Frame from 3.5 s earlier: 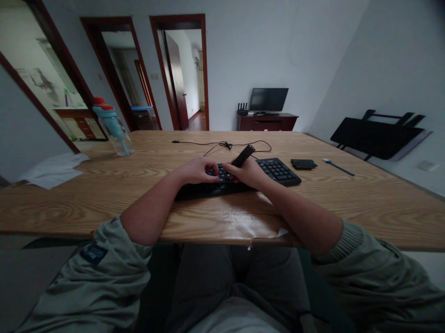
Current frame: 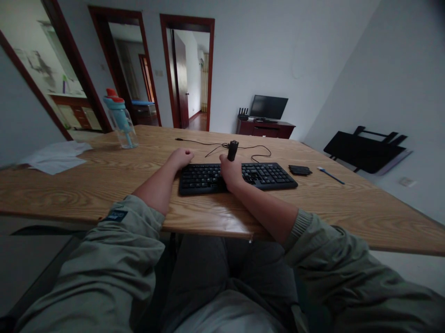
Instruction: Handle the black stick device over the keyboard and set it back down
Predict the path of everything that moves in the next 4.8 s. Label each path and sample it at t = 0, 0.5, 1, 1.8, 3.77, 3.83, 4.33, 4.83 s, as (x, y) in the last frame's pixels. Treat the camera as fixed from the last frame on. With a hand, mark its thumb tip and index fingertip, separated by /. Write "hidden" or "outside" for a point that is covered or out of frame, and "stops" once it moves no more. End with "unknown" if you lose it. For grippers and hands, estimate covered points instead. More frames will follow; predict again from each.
black stick device: (232, 153) (219, 151) (239, 148) (345, 152) (332, 157) (329, 158) (313, 169) (317, 168)
right hand: (220, 156)/(222, 162) (212, 155)/(213, 163) (226, 152)/(230, 157) (320, 153)/(325, 158) (321, 163)/(322, 164) (319, 165)/(320, 164) (306, 180)/(310, 180) (311, 177)/(313, 178)

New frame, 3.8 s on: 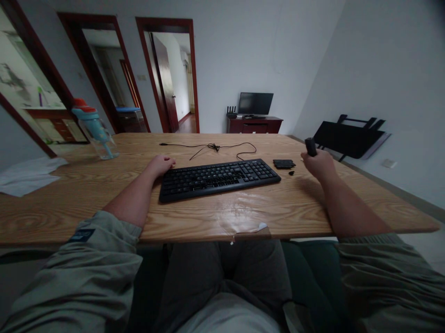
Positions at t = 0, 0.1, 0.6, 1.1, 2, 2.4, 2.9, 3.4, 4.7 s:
black stick device: (311, 149) (309, 150) (296, 162) (300, 161) (301, 160) (301, 159) (299, 159) (300, 158) (278, 143)
left hand: (175, 162)/(175, 165) (175, 162)/(175, 165) (175, 162)/(175, 165) (175, 162)/(175, 165) (175, 162)/(174, 167) (175, 163)/(175, 167) (175, 162)/(174, 166) (175, 163)/(174, 167) (184, 163)/(181, 169)
right hand: (301, 155)/(303, 157) (300, 157)/(301, 157) (291, 173)/(295, 173) (295, 170)/(298, 171) unknown

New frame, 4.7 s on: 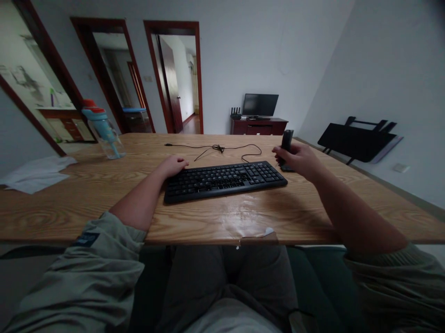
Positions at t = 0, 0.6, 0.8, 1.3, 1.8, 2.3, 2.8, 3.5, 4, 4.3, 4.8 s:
black stick device: (286, 145) (224, 155) (226, 157) (227, 156) (225, 159) (226, 157) (229, 159) (229, 158) (227, 159) (225, 160) (216, 157)
left hand: (189, 163)/(186, 169) (204, 173)/(202, 172) (206, 182)/(204, 181) (208, 188)/(207, 185) (205, 186)/(205, 184) stops
right hand: (274, 149)/(275, 155) (207, 160)/(221, 167) (210, 161)/(223, 167) (210, 160)/(220, 167) (208, 163)/(216, 168) (209, 162)/(217, 171) (213, 166)/(221, 172) (212, 162)/(221, 173) (211, 164)/(219, 172) (210, 168)/(217, 173) (203, 160)/(206, 168)

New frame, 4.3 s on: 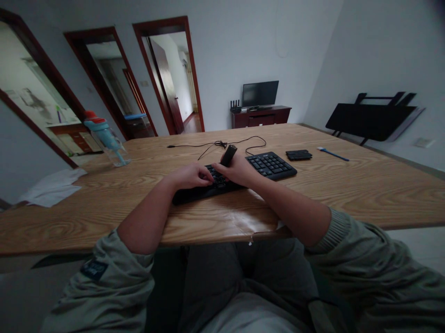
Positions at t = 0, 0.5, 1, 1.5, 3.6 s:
black stick device: (228, 156) (219, 154) (221, 154) (218, 153) (227, 145)
left hand: (209, 185)/(213, 184) (210, 184)/(211, 183) (188, 160)/(186, 167) stops
right hand: (214, 166)/(222, 170) (206, 158)/(210, 166) (205, 160)/(212, 167) (204, 160)/(212, 166) (212, 151)/(219, 157)

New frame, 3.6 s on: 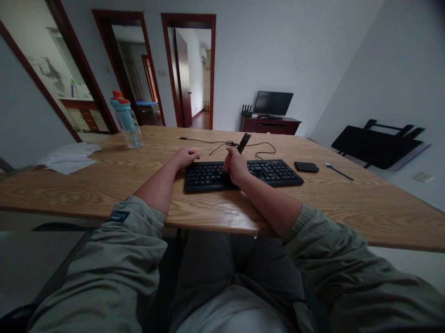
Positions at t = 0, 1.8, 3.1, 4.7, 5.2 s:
black stick device: (243, 144) hidden (324, 164) (324, 162) (335, 153)

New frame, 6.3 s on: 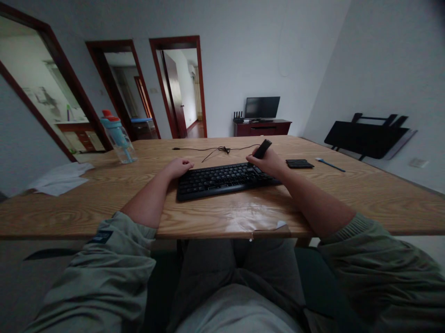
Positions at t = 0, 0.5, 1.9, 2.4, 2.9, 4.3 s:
left hand: (194, 166)/(191, 171) (194, 167)/(190, 171) (194, 167)/(191, 169) (194, 167)/(191, 170) (193, 167)/(191, 169) (245, 176)/(241, 176)
right hand: (245, 157)/(252, 158) (247, 159)/(250, 161) (246, 166)/(251, 169) (247, 165)/(250, 168) (245, 167)/(250, 169) (241, 163)/(245, 164)

